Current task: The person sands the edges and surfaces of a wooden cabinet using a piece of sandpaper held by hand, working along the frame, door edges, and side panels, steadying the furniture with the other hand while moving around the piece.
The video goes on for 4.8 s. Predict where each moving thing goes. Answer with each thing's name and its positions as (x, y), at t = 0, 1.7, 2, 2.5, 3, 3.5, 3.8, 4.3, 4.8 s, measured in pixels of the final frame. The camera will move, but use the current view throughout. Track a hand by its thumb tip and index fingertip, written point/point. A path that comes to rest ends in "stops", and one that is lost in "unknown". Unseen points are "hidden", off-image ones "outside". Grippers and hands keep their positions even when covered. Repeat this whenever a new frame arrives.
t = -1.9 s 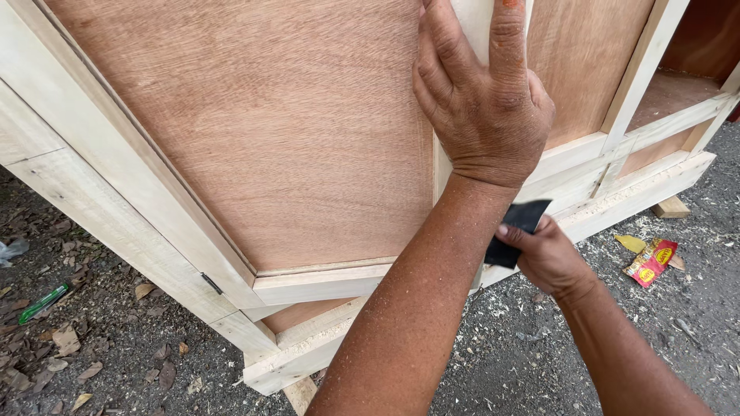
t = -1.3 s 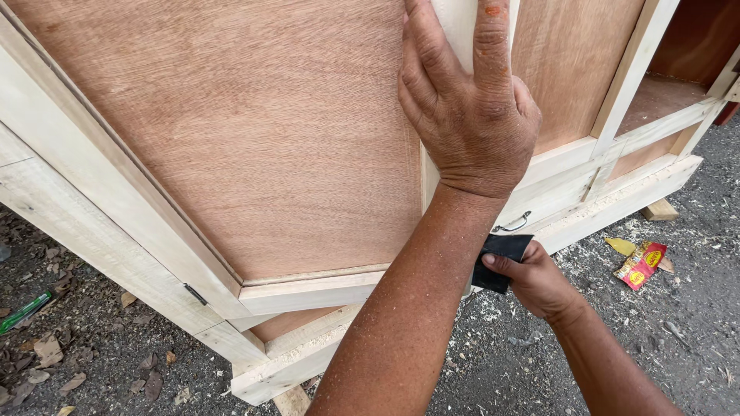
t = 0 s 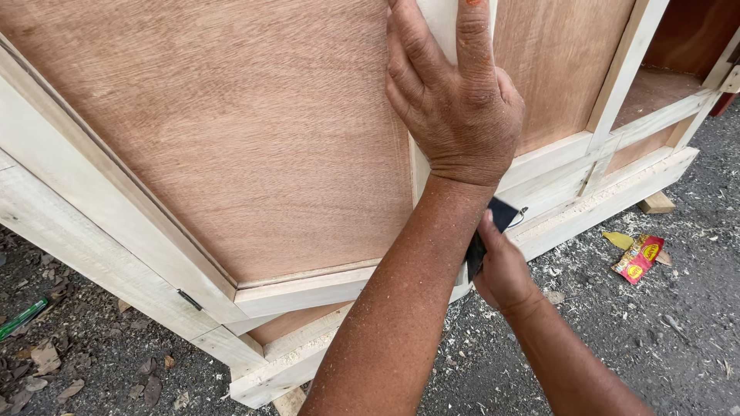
dark sandpaper sheet: (490, 229) (490, 248) (509, 166) (490, 181) (458, 208) (446, 193) (457, 153) (492, 87) (499, 126)
wood-framed plywood cabinet door: (266, 144) hidden (205, 39) (200, 25) outside outside outside outside outside
right hand: (487, 213)/(450, 212) (488, 229)/(468, 215) (492, 180)/(474, 161) (478, 195)/(467, 192) (448, 224)/(441, 216) (434, 202)/(428, 193) (444, 171)/(438, 162) (467, 123)/(456, 113) (474, 157)/(466, 133)

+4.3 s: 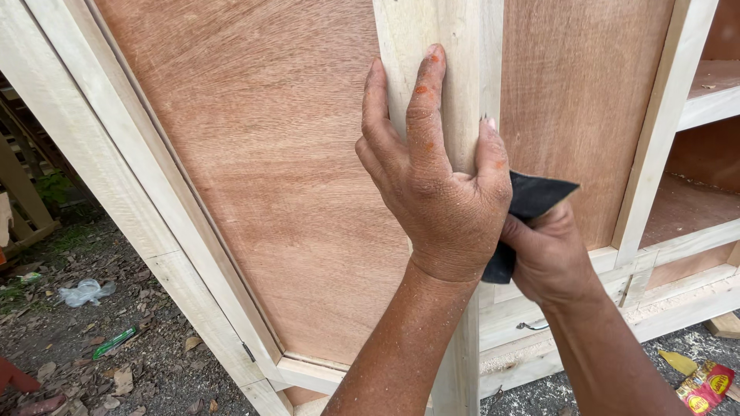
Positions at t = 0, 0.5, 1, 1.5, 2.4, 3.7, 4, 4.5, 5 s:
dark sandpaper sheet: (523, 213) (531, 245) (519, 346) (517, 357) (512, 368) (542, 218) (520, 268) (494, 245) (479, 175)
wood-framed plywood cabinet door: (289, 162) (293, 161) (297, 168) (297, 176) (302, 194) (298, 165) (294, 146) (291, 139) (282, 125)
left hand: (483, 129)/(439, 68) (497, 124)/(450, 66) (501, 122)/(455, 65) (500, 114)/(455, 62) (488, 172)/(456, 114) (468, 141)/(480, 109) outside outside outside
right hand: (500, 240)/(491, 230) (507, 269)/(501, 247) (505, 328)/(500, 303) (510, 343)/(498, 330) (512, 354)/(487, 351) (531, 254)/(505, 225) (490, 276)/(503, 236) (466, 254)/(515, 211) (455, 195)/(510, 154)

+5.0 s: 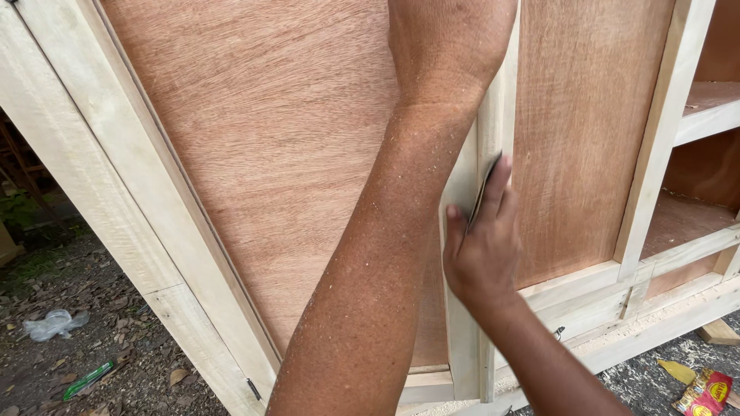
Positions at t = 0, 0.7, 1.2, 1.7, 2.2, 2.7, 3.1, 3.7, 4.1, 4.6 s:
dark sandpaper sheet: (482, 194) (552, 323) (546, 375) (541, 289) (530, 330) (473, 360) (454, 387) outside (379, 357) (383, 166)
wood-framed plywood cabinet door: (289, 144) (323, 9) (268, 35) (278, 68) (280, 72) (266, 92) (265, 100) (195, 115) (238, 122) (289, 131)
left hand: outside/(492, 2) outside (467, 112)/(483, 144) (458, 113)/(484, 139) (424, 128)/(462, 159) (334, 167)/(387, 210) (254, 191)/(322, 213) (120, 222)/(208, 218) (180, 232)/(232, 252) (282, 250)/(305, 265)
right hand: (458, 214)/(513, 173) (528, 316)/(517, 299) (514, 352)/(504, 348) (510, 274)/(500, 270) (504, 330)/(497, 323) (469, 392)/(458, 380) outside/(429, 415) outside outside/(334, 409) (347, 275)/(348, 248)

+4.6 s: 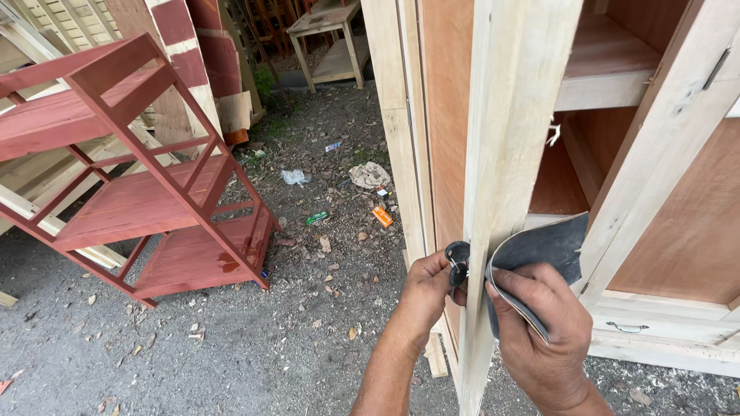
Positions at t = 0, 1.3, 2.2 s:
dark sandpaper sheet: (534, 260) (500, 323) (528, 174)
wood-framed plywood cabinet door: (486, 191) (492, 184) (502, 112)
left hand: (463, 262)/(472, 275) (474, 266)/(482, 275) (476, 118)/(494, 137)
right hand: (495, 306)/(500, 297) (475, 337)/(469, 314) (480, 194)/(483, 172)

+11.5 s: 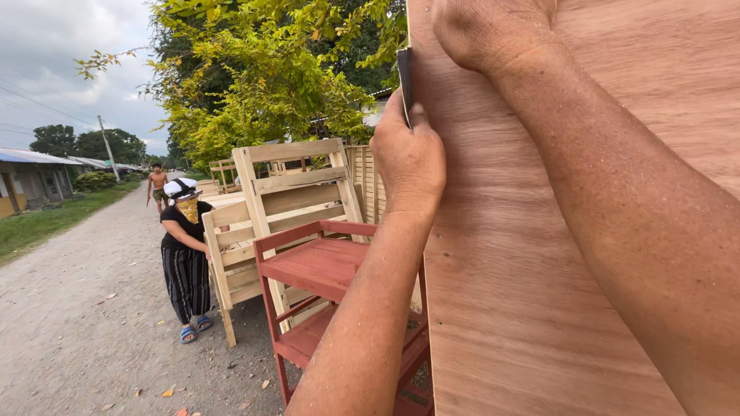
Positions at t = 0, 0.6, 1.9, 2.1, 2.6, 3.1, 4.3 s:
dark sandpaper sheet: (405, 83) (533, 43) (485, 55) (618, 45) (623, 7) outside hidden
wood-framed plywood cabinet door: hidden (678, 289) outside outside outside outside (692, 260)
left hand: (416, 99)/(411, 75) (540, 82)/(536, 50) (523, 62)/(508, 46) (600, 114)/(601, 56) (614, 63)/(605, 32) (630, 20)/outside outside

